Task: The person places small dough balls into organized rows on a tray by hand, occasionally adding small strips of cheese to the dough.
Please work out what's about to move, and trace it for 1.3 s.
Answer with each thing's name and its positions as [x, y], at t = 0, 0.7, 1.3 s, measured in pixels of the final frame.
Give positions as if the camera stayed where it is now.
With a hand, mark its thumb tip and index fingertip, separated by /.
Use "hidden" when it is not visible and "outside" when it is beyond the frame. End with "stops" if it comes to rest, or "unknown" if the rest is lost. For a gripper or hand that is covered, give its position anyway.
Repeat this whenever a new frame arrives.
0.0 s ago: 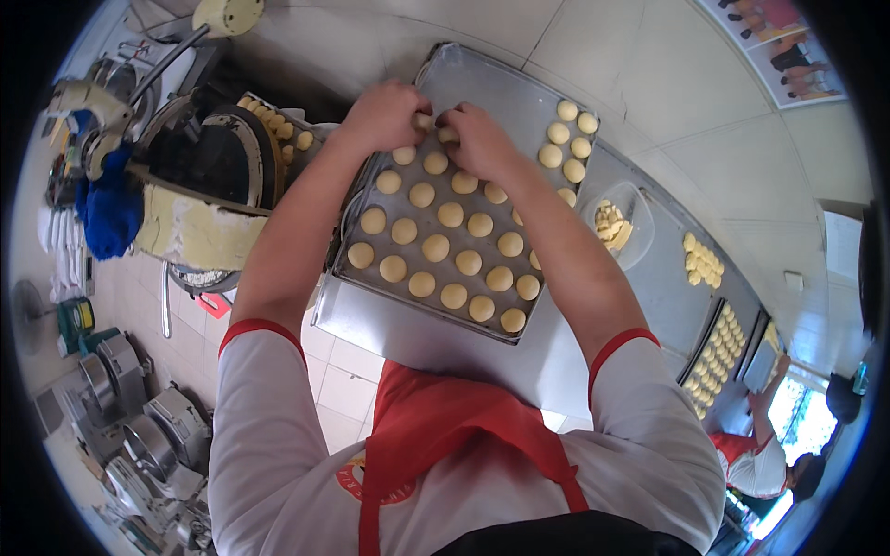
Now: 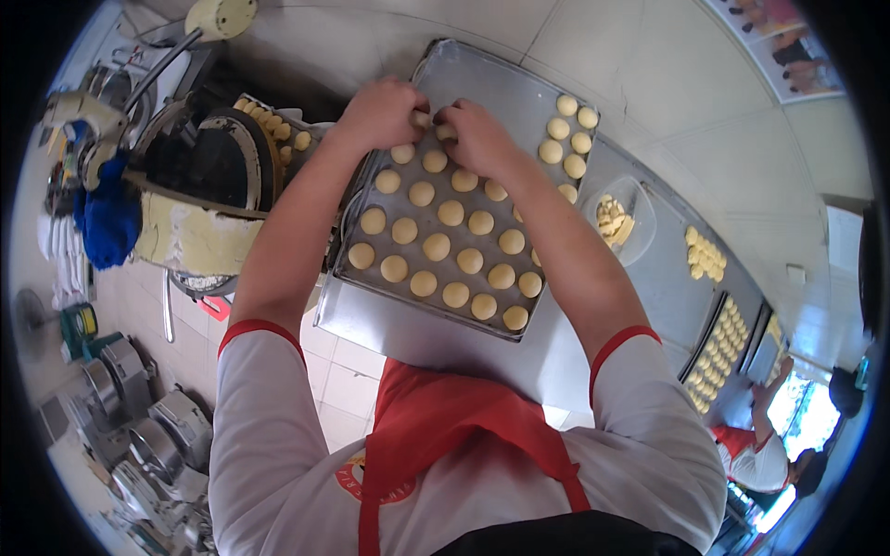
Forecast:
left hand: [413, 129]/[421, 111] [389, 133]/[401, 103] [640, 338]/[647, 314]
right hand: [450, 142]/[437, 123] [620, 271]/[630, 253] [848, 364]/[846, 374]

